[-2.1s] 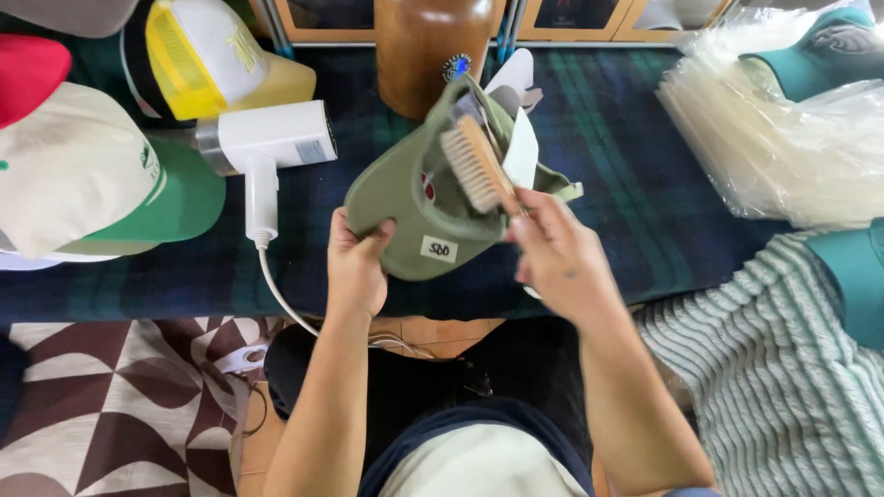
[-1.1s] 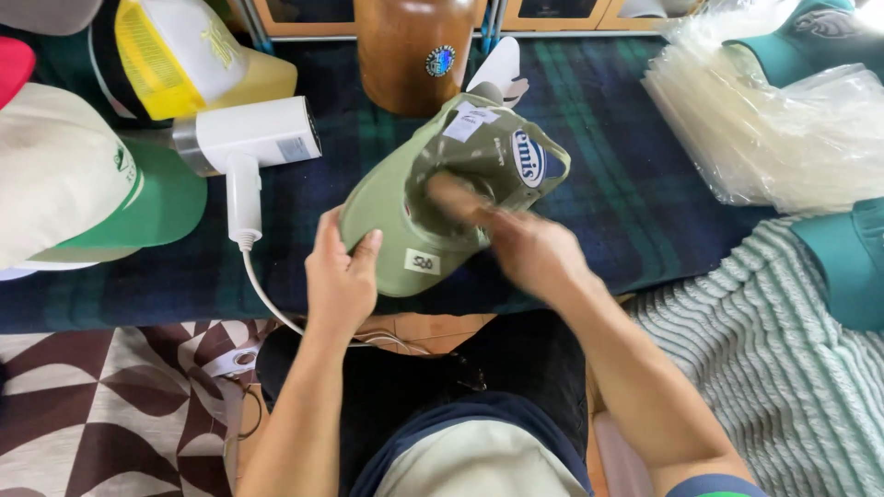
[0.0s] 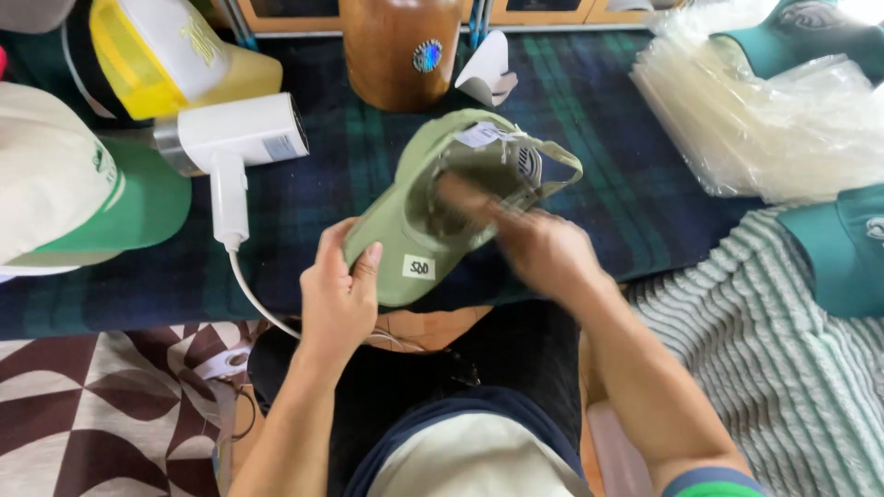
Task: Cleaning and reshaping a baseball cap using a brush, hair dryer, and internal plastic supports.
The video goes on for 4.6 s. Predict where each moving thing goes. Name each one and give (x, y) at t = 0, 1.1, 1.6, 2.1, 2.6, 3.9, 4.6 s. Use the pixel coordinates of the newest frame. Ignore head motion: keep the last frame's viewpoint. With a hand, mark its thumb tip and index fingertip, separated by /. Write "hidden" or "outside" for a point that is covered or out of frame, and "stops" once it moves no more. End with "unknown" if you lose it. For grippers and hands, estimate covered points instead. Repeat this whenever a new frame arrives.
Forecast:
olive green baseball cap: (449, 200) (431, 183) (425, 207) (432, 199) (437, 180) (414, 156) (433, 129)
wooden brush: (477, 202) (407, 181) (466, 181) (409, 208) (471, 187) (486, 184) (435, 189)
left hand: (371, 244)/(363, 221) (392, 222)/(389, 211) (378, 228)/(361, 213) (383, 236)/(371, 225) (393, 165)/(383, 151) (320, 149)/(310, 108) (354, 82)/(351, 23)
right hand: (501, 233)/(499, 222) (438, 214)/(422, 191) (482, 195)/(484, 193) (433, 235)/(424, 219) (488, 213)/(492, 197) (502, 219)/(493, 191) (476, 231)/(456, 199)

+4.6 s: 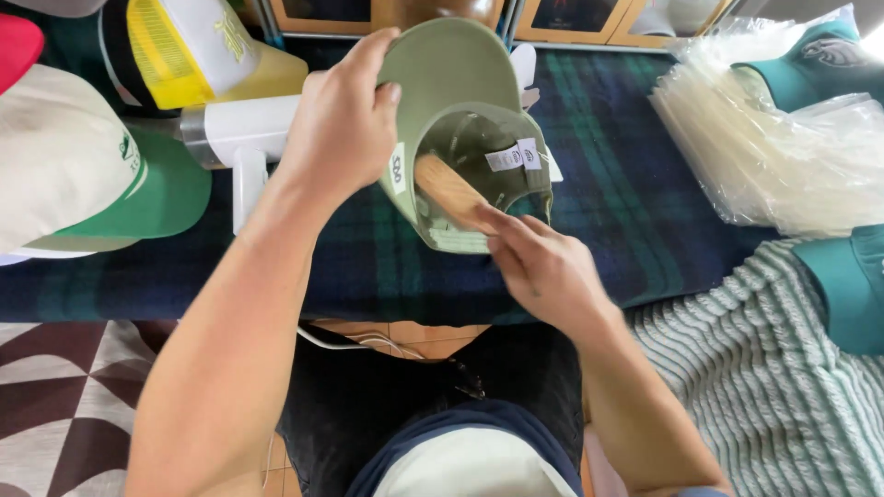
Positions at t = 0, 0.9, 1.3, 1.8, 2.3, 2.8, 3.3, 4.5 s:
olive green baseball cap: (463, 138) (485, 184) (472, 204) (478, 207) (475, 195) (453, 168) (439, 174) (424, 112)
wooden brush: (459, 197) (451, 214) (448, 169) (435, 202) (473, 116) (426, 215) (524, 212) (595, 194)
left hand: (390, 87)/(391, 30) (416, 232)/(405, 205) (422, 243)/(404, 215) (421, 252)/(406, 210) (412, 248)/(391, 210) (366, 180)/(376, 169) (359, 184)/(370, 169) (389, 185)/(403, 153)
right hand: (497, 242)/(479, 209) (491, 250)/(487, 228) (477, 205)/(477, 175) (457, 216)/(485, 217) (486, 142)/(517, 147) (448, 237)/(477, 234) (540, 239)/(562, 248) (595, 201)/(610, 191)

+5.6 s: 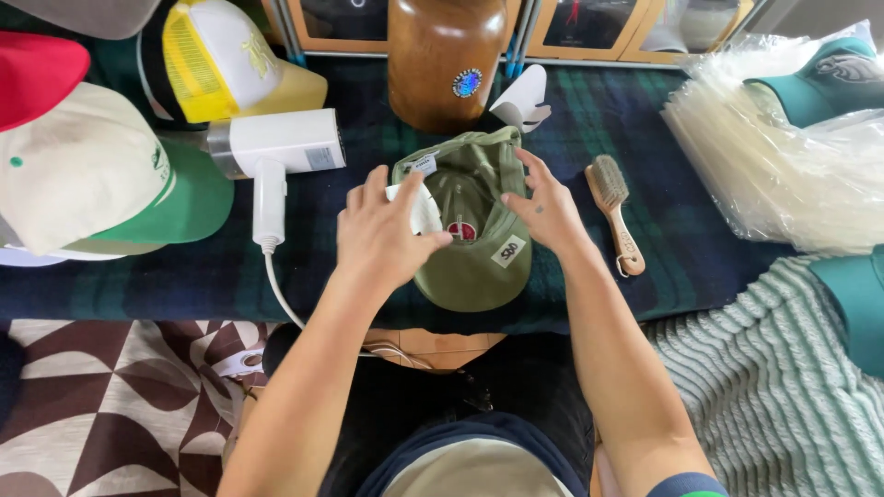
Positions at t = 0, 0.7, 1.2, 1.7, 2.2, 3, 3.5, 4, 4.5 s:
white cap support insert: (521, 99) (521, 99) (521, 99) (522, 94) (532, 67) (466, 210) (493, 188) (488, 194) (501, 187)
left hand: (449, 239)/(415, 178) (357, 102)/(354, 102) (433, 226)/(426, 235) (454, 178)/(451, 179) (432, 155)/(435, 147) (425, 196)/(426, 192) (447, 175)/(450, 179) (446, 191)/(447, 185) (450, 178)/(453, 175)
right hand: (503, 198)/(518, 149) (507, 191)/(506, 159) (509, 204)/(512, 184) (536, 109)/(557, 118) (552, 103)/(554, 87) (481, 198)/(480, 188) (454, 243)/(467, 238) (443, 245)/(441, 240) (434, 235)/(434, 228)

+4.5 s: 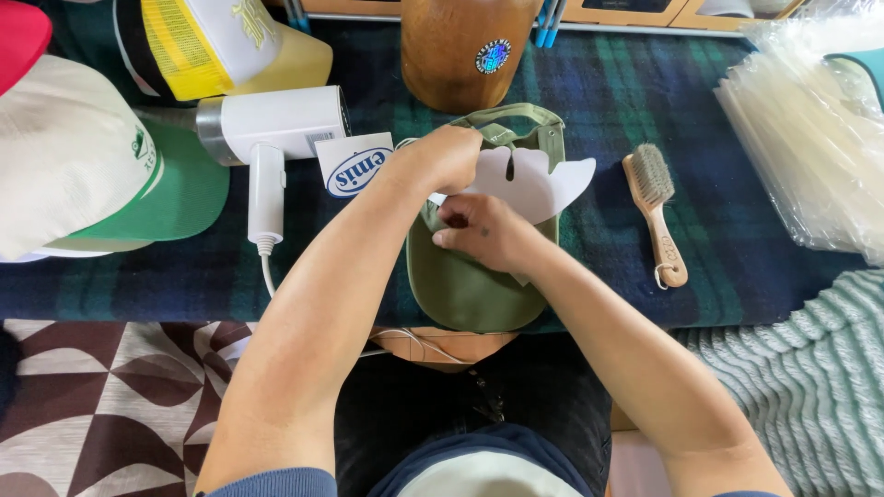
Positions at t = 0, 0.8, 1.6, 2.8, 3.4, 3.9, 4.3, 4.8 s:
white cap support insert: (517, 185) (520, 193) (508, 186) (492, 210) (490, 206) (501, 204) (495, 218) (506, 203)
left hand: (459, 172)/(462, 166) (475, 187)/(472, 182) (458, 190)/(458, 184) (512, 202)/(493, 182) (481, 193)/(481, 173) (479, 197)/(480, 198) (494, 203)/(487, 199) (470, 201)/(477, 201)
right hand: (439, 237)/(440, 227) (447, 243)/(424, 215) (453, 244)/(427, 207) (512, 250)/(505, 212) (520, 229)/(537, 218) (542, 218)/(537, 213) (530, 228)/(534, 200) (551, 223)/(549, 219)

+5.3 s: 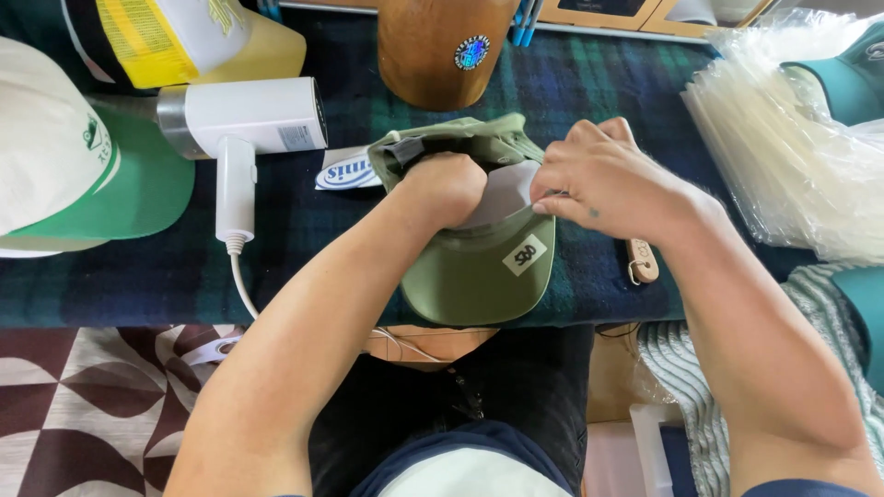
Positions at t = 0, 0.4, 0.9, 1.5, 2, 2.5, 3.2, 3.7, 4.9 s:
white cap support insert: (503, 195) (478, 215) (457, 216) (448, 216) (449, 217) (453, 208) (442, 215) (442, 207) (459, 216)
left hand: (460, 194)/(457, 200) (467, 180)/(467, 184) (427, 196)/(437, 172) (419, 239)/(380, 199) (396, 271)/(363, 223) (393, 258)/(370, 219) (393, 258)/(371, 219) (412, 225)/(420, 193) (445, 233)/(447, 211)
right hand: (539, 210)/(553, 204) (516, 192)/(524, 191) (443, 258)/(456, 180) (437, 205)/(428, 160) (420, 205)/(421, 197) (428, 195)/(426, 192) (420, 209)/(419, 200) (462, 240)/(470, 235) (478, 247)/(493, 246)

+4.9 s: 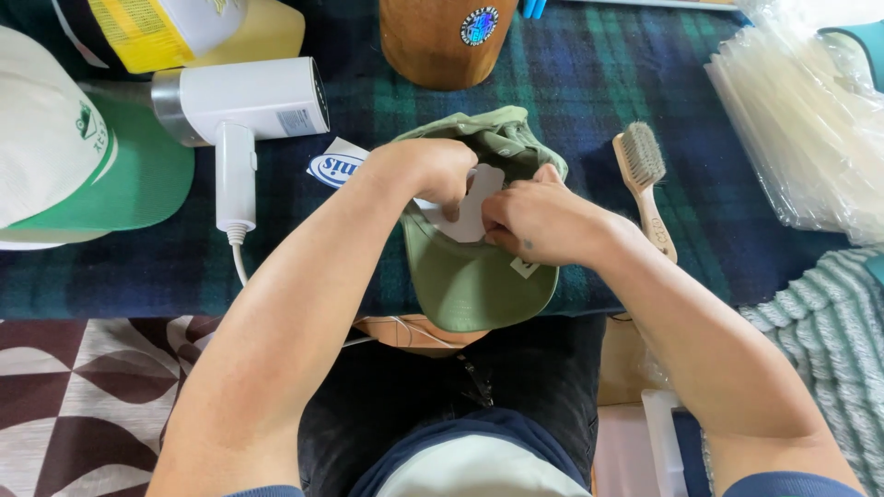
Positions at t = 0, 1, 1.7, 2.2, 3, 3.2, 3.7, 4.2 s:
olive green baseball cap: (481, 228) (476, 223) (469, 219) (472, 219) (475, 212) (477, 210) (470, 215) (465, 185)
white cap support insert: (470, 204) (485, 206) (472, 196) (472, 195) (459, 187) (466, 191) (458, 189) (436, 171)
left hand: (455, 222)/(457, 199) (461, 217)/(474, 183) (430, 215)/(423, 225) (467, 233)/(441, 221) (455, 223)/(445, 215) (454, 226)/(445, 215) (448, 215)/(438, 218) (386, 213)/(360, 170)
right hand: (489, 237)/(505, 236) (527, 214)/(534, 207) (534, 199)/(531, 201) (490, 234)/(505, 231) (457, 202)/(475, 186) (452, 199)/(485, 188) (445, 213)/(448, 186) (441, 165)/(437, 136)

